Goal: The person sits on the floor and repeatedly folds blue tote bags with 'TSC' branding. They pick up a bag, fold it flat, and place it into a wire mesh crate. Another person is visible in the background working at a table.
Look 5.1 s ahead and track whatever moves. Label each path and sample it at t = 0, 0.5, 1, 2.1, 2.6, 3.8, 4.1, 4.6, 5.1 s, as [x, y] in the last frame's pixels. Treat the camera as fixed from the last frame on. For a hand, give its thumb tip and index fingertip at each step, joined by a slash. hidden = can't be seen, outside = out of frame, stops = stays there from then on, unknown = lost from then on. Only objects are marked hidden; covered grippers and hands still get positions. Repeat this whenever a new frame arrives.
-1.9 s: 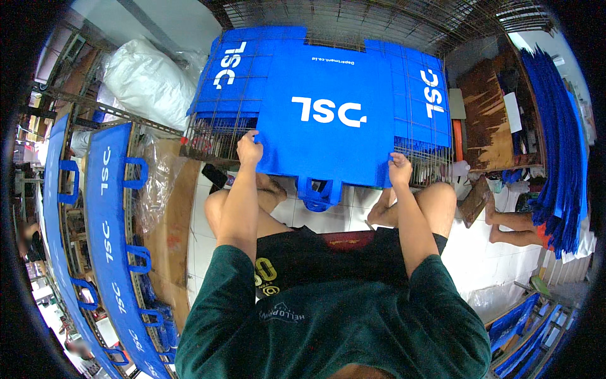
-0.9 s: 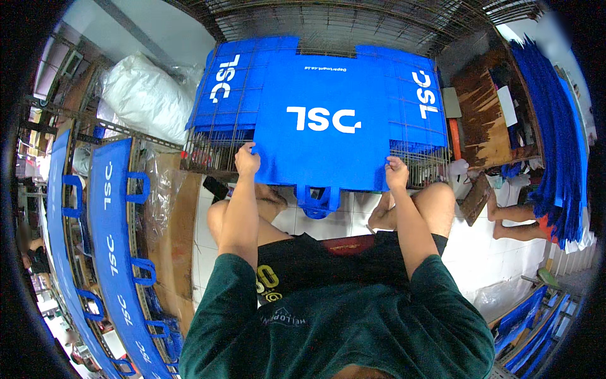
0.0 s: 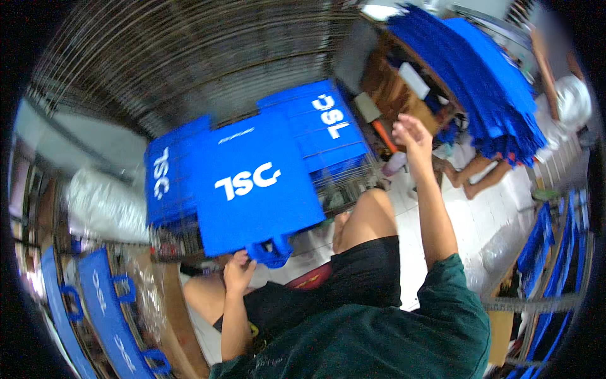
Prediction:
blue DSL tote bag: hidden hidden [515, 45] [423, 61] [291, 86] [107, 242] [103, 260] [130, 190] [151, 194]
left hand: [254, 259]/[246, 251] [251, 258]/[244, 252] [247, 256]/[242, 252] [219, 233]/[215, 230] [180, 174]/[172, 161] unknown
right hand: [400, 127]/[401, 118] [536, 85]/[525, 83] [554, 101]/[530, 86] outside outside [210, 257]/[189, 250] [184, 269]/[180, 242] [145, 141]/[143, 125] [195, 191]/[191, 167]

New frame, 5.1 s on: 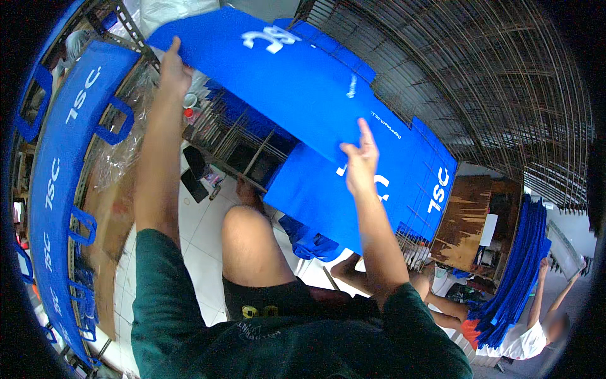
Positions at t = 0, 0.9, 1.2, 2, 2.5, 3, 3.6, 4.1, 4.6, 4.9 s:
blue DSL tote bag: [279, 76] [295, 82] [296, 82] [301, 83] [308, 79] stops
left hand: [183, 35]/[190, 34] [220, 92]/[197, 83] [220, 96]/[194, 86] [220, 96]/[195, 84] [254, 160]/[240, 135] [355, 309]/[352, 297] [329, 296]/[311, 290] [331, 296]/[314, 290] stops
right hand: [345, 146]/[362, 120] [324, 154]/[327, 150] [325, 157]/[327, 156] [334, 162]/[339, 160] [420, 257]/[422, 254] [374, 270]/[375, 264] [374, 266]/[376, 258] [372, 265]/[373, 257] [369, 266]/[372, 258] [365, 265]/[369, 257]

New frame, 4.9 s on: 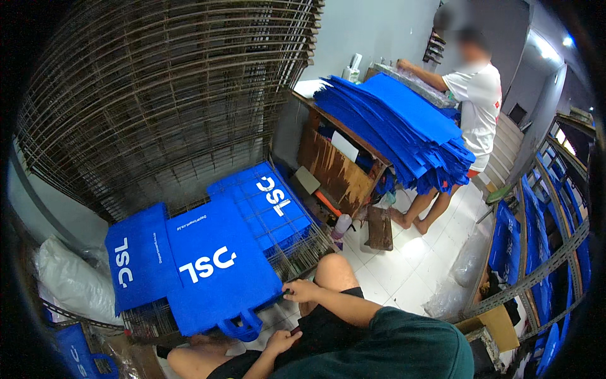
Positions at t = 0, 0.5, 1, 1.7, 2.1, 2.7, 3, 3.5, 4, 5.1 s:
blue DSL tote bag: hidden hidden hidden hidden [422, 91] [413, 107] [416, 109] [415, 117] [429, 208] [262, 190]
left hand: [301, 335]/[290, 344] [308, 330]/[296, 340] [308, 328]/[298, 338] [310, 331]/[301, 340] [302, 335]/[290, 346] [293, 338]/[283, 350] [300, 331]/[290, 344] [321, 220]/[334, 236] [339, 219]/[351, 206] [237, 249]/[224, 239]
right hand: [286, 298]/[285, 290] [293, 297]/[291, 289] [296, 298]/[294, 293] [296, 307]/[291, 292] [418, 132]/[413, 128] [458, 126]/[452, 133] [460, 137]/[458, 139] [477, 139]/[474, 137] [525, 231]/[523, 206] [342, 181]/[337, 178]

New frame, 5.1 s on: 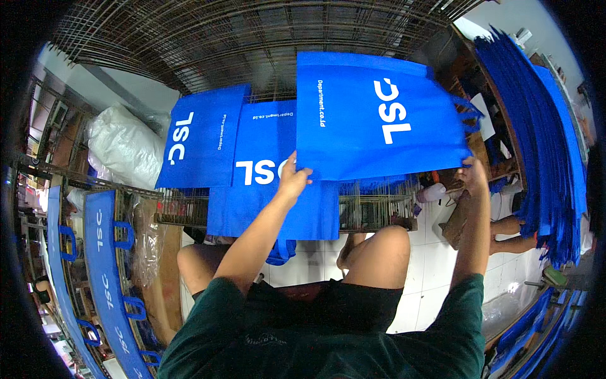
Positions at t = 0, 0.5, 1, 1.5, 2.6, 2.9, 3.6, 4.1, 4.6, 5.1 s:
blue DSL tote bag: [374, 116] [371, 129] stops
wire mesh rack tray: hidden hidden hidden hidden [308, 162] [304, 158] [306, 164] [232, 185] stops
blue DSL tote bag: hidden hidden hidden hidden hidden hidden [574, 160] [588, 179] [578, 227] [390, 154]
left hand: [311, 171]/[302, 151] [321, 173]/[310, 162] [314, 176]/[311, 175] [304, 136]/[285, 135] [234, 204]/[235, 196] [251, 211]/[261, 212] [263, 233]/[256, 230] [471, 282]/[483, 235] [564, 251]/[572, 201] [192, 42]/[273, 21]
right hand: [466, 160]/[462, 150] [439, 174]/[448, 172] [442, 180]/[450, 177] [440, 185]/[450, 183] [549, 263]/[555, 252] unknown

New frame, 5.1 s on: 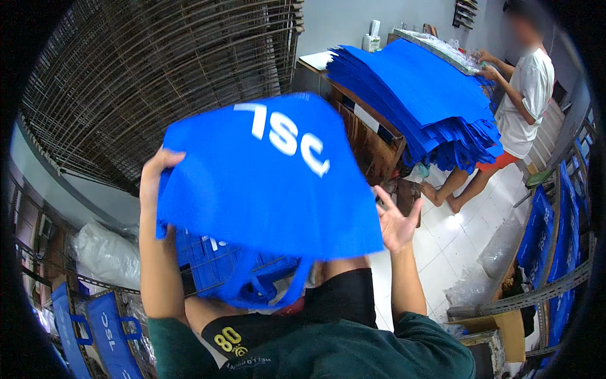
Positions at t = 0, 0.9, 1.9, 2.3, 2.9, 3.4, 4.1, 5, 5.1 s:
blue DSL tote bag: [270, 175] [178, 220] [228, 235] [224, 234] [231, 234] stops
blue DSL tote bag: hidden hidden hidden hidden hidden [375, 81] [375, 81] [398, 76] [389, 85]
left hand: [174, 154]/[188, 144] [97, 171]/[102, 164] [198, 277]/[196, 269] [196, 281]/[192, 273] [202, 280]/[196, 275] [200, 282]/[195, 277] [186, 278]/[175, 274] [155, 308]/[147, 303] [111, 329]/[111, 324]
right hand: [419, 196]/[380, 187] [232, 245]/[228, 217] [295, 241]/[291, 232] [291, 241]/[287, 231] [298, 244]/[295, 233] [298, 244]/[294, 237] [364, 139]/[370, 131] [396, 76]/[396, 80] [400, 73]/[404, 77]

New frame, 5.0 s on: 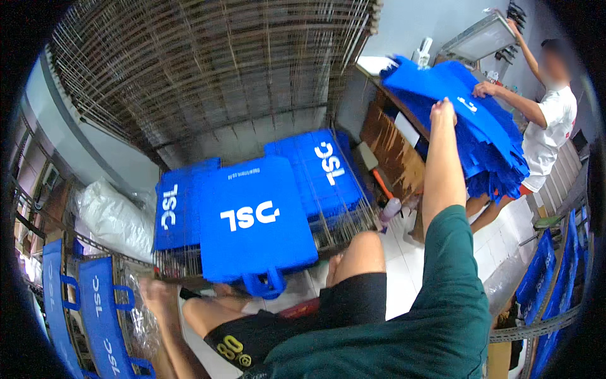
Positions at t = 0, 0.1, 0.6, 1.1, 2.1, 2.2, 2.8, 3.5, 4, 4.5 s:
blue DSL tote bag: [450, 98] [441, 104] [465, 71] [376, 99] [127, 202] [132, 204] [144, 196] [168, 206] [172, 211] [174, 211]
left hand: [156, 284]/[148, 276] [102, 298]/[103, 293] [294, 264]/[293, 247] [275, 187]/[336, 175] [57, 214]/[59, 204] [56, 214]/[59, 206] [89, 184]/[92, 180] [157, 237]/[151, 239] [160, 242]/[150, 246] [160, 244]/[146, 249]
right hand: [444, 96]/[443, 100] [449, 94]/[451, 99] outside [460, 18]/[442, 14] [257, 206]/[254, 206] [254, 201]/[252, 199] [176, 138]/[176, 134] [217, 211]/[224, 200] [222, 226]/[224, 224] [222, 228]/[224, 226]

